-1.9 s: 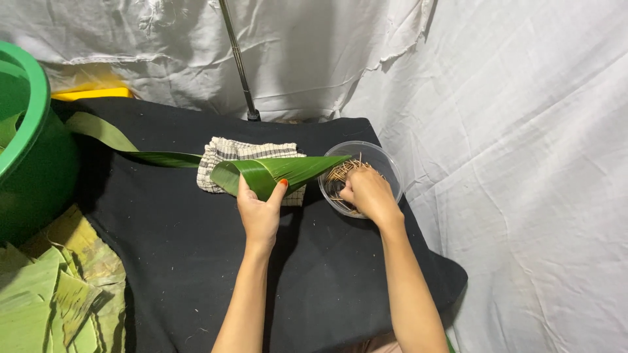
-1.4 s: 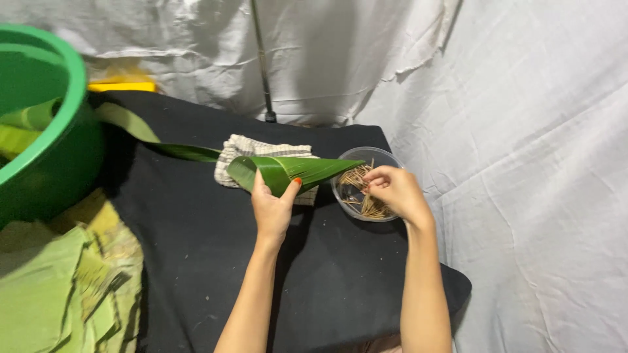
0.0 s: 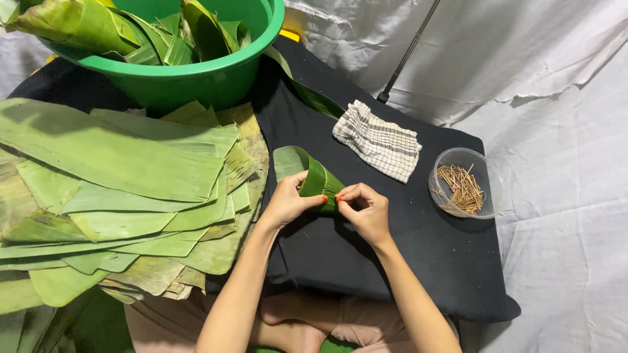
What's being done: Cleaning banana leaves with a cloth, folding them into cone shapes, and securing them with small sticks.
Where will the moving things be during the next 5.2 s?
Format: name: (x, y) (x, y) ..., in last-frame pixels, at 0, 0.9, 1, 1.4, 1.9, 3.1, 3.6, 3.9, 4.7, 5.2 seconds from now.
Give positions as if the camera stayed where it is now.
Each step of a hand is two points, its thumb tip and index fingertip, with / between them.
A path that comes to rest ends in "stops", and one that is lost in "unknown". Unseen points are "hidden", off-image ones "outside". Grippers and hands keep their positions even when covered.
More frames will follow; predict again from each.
banana leaf cone: (314, 179) (313, 180) (313, 179) (314, 180) (315, 181) (318, 181) (322, 180) (332, 180) (326, 182) (332, 177)
left hand: (328, 201)/(323, 184) (328, 199)/(322, 178) (326, 200)/(322, 182) (329, 203)/(326, 184) (327, 205)/(326, 189) (329, 203)/(328, 191) (328, 196)/(327, 181) (322, 178)/(311, 164) (285, 159)/(290, 158) (295, 168)/(303, 160)
right hand: (338, 202)/(341, 201) (336, 203)/(339, 208) (336, 202)/(340, 207) (332, 203)/(337, 207) (346, 196)/(344, 194) (343, 199)/(341, 198) (353, 199)/(358, 177) (367, 199)/(365, 180) (379, 191)/(372, 181) (376, 195)/(379, 178)

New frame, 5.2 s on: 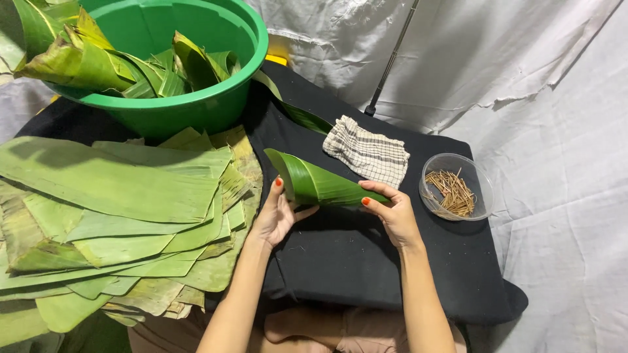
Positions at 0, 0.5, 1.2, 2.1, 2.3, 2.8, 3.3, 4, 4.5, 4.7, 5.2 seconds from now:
banana leaf cone: (318, 184) (311, 183) (306, 176) (317, 199) (315, 196) (322, 176) (333, 174) (329, 170) (321, 161) (315, 157) (330, 151)
left hand: (281, 178)/(291, 171) (294, 193)/(278, 167) (289, 185)/(285, 171) (299, 198)/(293, 165) (305, 198)/(296, 167) (329, 174)/(310, 161) (324, 170)/(320, 161) (338, 186)/(323, 163) (322, 168)/(316, 157) (306, 160)/(318, 153) (315, 166)/(323, 158)
right hand: (360, 199)/(363, 182) (368, 192)/(361, 180) (363, 199)/(366, 188) (347, 216)/(342, 187) (339, 222)/(341, 184) (346, 205)/(347, 177) (343, 204)/(350, 177) (338, 204)/(351, 174) (346, 199)/(356, 175) (355, 196)/(357, 176) (348, 203)/(360, 174)

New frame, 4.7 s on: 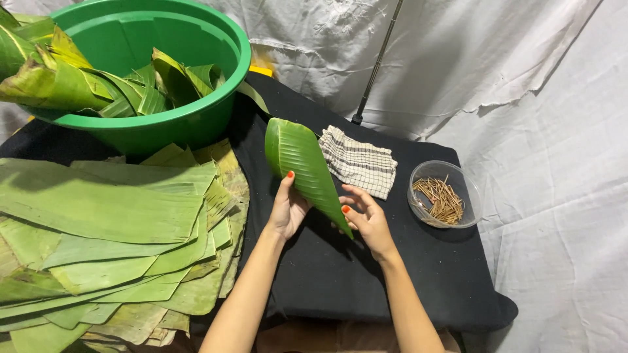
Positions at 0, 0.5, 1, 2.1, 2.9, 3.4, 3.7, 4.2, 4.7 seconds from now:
banana leaf cone: (302, 169) (318, 161) (305, 177) (328, 177) outside outside (59, 22) (23, 44) outside
green plastic basin: (137, 76) (137, 76) (137, 76) (137, 76) (137, 76) (137, 76) (137, 76) (137, 76) (160, 74)
left hand: (293, 172)/(305, 164) (303, 178)/(311, 168) (308, 180)/(311, 174) (314, 184)/(314, 171) (111, 87)/(98, 57) (70, 60)/(55, 36) (160, 94)/(148, 80) (138, 97)/(114, 69) (122, 112)/(94, 121)
right hand: (344, 207)/(346, 186) (336, 214)/(348, 183) (338, 216)/(333, 195) (333, 217)/(349, 187) (166, 113)/(166, 77) (118, 73)/(104, 21) (184, 92)/(177, 64) (170, 90)/(167, 66) (247, 78)/(257, 77)

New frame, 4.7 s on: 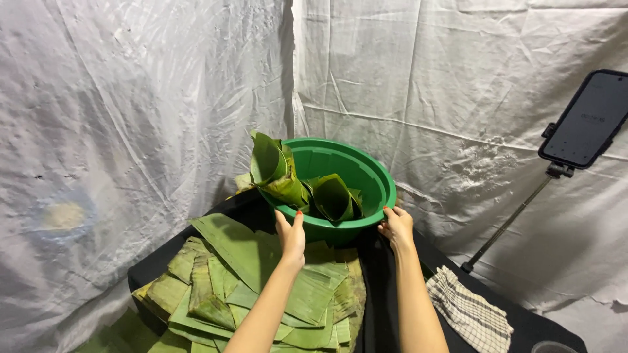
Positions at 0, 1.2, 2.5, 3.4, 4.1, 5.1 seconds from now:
green plastic basin: (327, 189) (316, 196) (319, 195) (314, 191) (315, 194) (317, 194)
left hand: (300, 212)/(276, 210) (297, 215)/(267, 209) (259, 183)/(252, 183) (284, 203)/(265, 209) (261, 195)/(254, 200) (216, 295)/(196, 270)
right hand: (384, 207)/(389, 207) (359, 214)/(364, 223) (333, 222)/(340, 230) (330, 225)/(321, 233) (362, 226)/(353, 232) (338, 319)/(344, 301)

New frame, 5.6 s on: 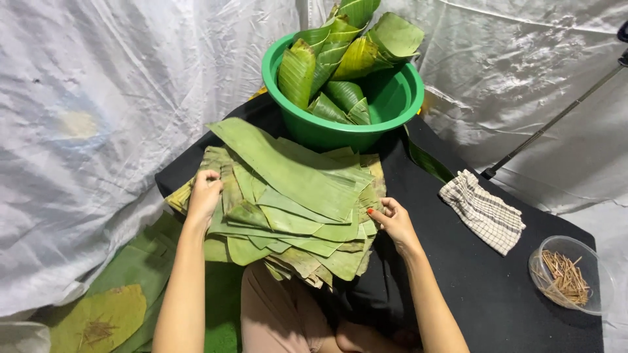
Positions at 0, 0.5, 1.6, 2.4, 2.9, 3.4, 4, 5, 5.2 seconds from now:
rectangular banana leaf sheet: hidden (368, 202) (384, 192) (445, 176) (373, 175) (296, 212) (376, 215) (453, 288) (453, 286)
left hand: (219, 184)/(217, 175) (223, 185)/(217, 163) (242, 178)/(238, 171) (241, 195)/(239, 181) (238, 164)/(236, 166) (232, 185)/(218, 189) (320, 161)/(315, 159) (400, 250)/(399, 229) (400, 248)/(400, 228)
right hand: (368, 212)/(373, 202) (374, 217)/(373, 198) (392, 198)/(391, 179) (510, 205)/(519, 190) (444, 202)/(450, 188) (366, 197)/(372, 203) (455, 223)/(456, 225) (487, 274)/(494, 260) (458, 232)/(476, 209)

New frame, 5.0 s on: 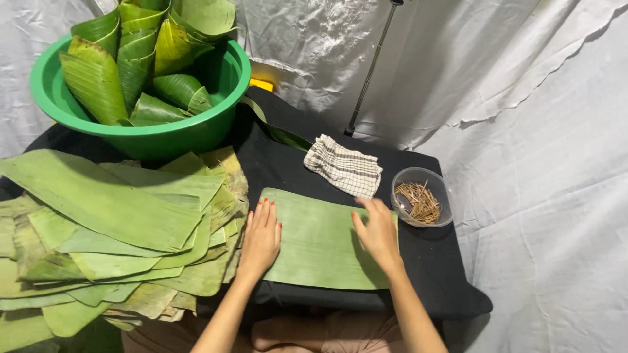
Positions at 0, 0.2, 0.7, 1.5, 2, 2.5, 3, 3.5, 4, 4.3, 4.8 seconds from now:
checkered cloth: (343, 167) (342, 163) (393, 143) (359, 240) (316, 230) (313, 227) (381, 241) (362, 239) (329, 229) (384, 242) (342, 149)
right hand: (353, 216)/(356, 201) (328, 187)/(336, 161) (405, 161)/(400, 158) (330, 227)/(344, 209) (285, 224)/(295, 204) (278, 221)/(287, 199) (350, 227)/(367, 211) (329, 225)/(345, 208) (300, 221)/(309, 202) (356, 227)/(370, 210) (341, 161)/(336, 139)

